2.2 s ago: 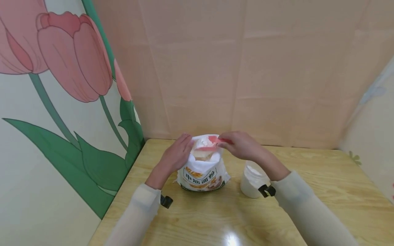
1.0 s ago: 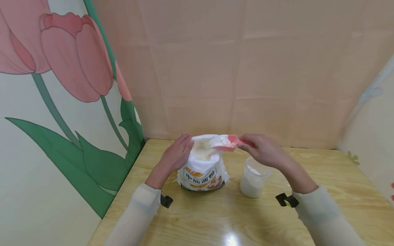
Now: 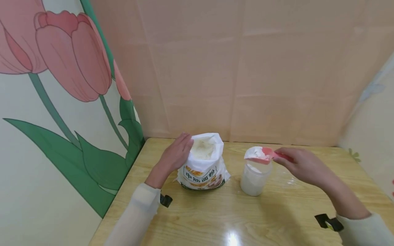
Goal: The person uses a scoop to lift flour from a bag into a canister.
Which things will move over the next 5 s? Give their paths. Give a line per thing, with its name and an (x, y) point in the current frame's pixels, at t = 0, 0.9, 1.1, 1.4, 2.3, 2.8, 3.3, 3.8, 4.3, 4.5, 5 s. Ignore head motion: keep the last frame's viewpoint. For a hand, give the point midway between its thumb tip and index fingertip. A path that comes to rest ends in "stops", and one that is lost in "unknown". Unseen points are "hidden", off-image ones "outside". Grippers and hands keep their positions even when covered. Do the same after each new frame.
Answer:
pink plastic scoop: (262, 155) (274, 163) (274, 162) (273, 162) (270, 158) (252, 145) (218, 139) (208, 150) (211, 152) (208, 155) (206, 158)
right hand: (280, 159) (291, 167) (290, 166) (289, 164) (285, 159) (270, 145) (233, 138) (220, 144) (216, 141) (209, 142) (214, 149)

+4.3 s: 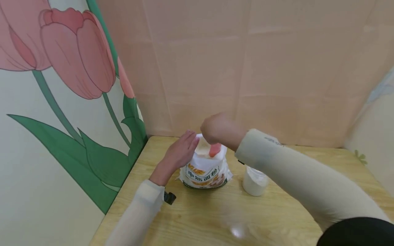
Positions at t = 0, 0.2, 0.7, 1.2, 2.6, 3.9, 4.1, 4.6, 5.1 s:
pink plastic scoop: (215, 149) (212, 152) (210, 155) (209, 151) (209, 145) (236, 142) (243, 142) (260, 147) (270, 154)
right hand: (220, 138) (213, 139) (217, 146) (222, 146) (226, 146) (253, 144) (261, 145) (277, 152) (289, 158)

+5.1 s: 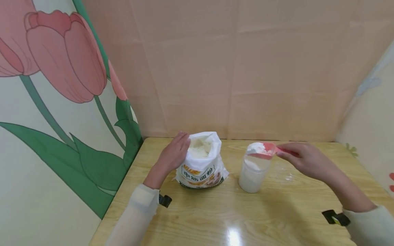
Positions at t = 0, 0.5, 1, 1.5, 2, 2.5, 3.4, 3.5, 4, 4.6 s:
pink plastic scoop: (265, 150) (270, 155) (271, 157) (270, 157) (269, 155) (267, 155) (262, 151) (263, 150) (264, 151) (279, 149)
right hand: (283, 153) (288, 157) (289, 157) (285, 158) (284, 154) (282, 153) (279, 151) (279, 151) (282, 154) (297, 159)

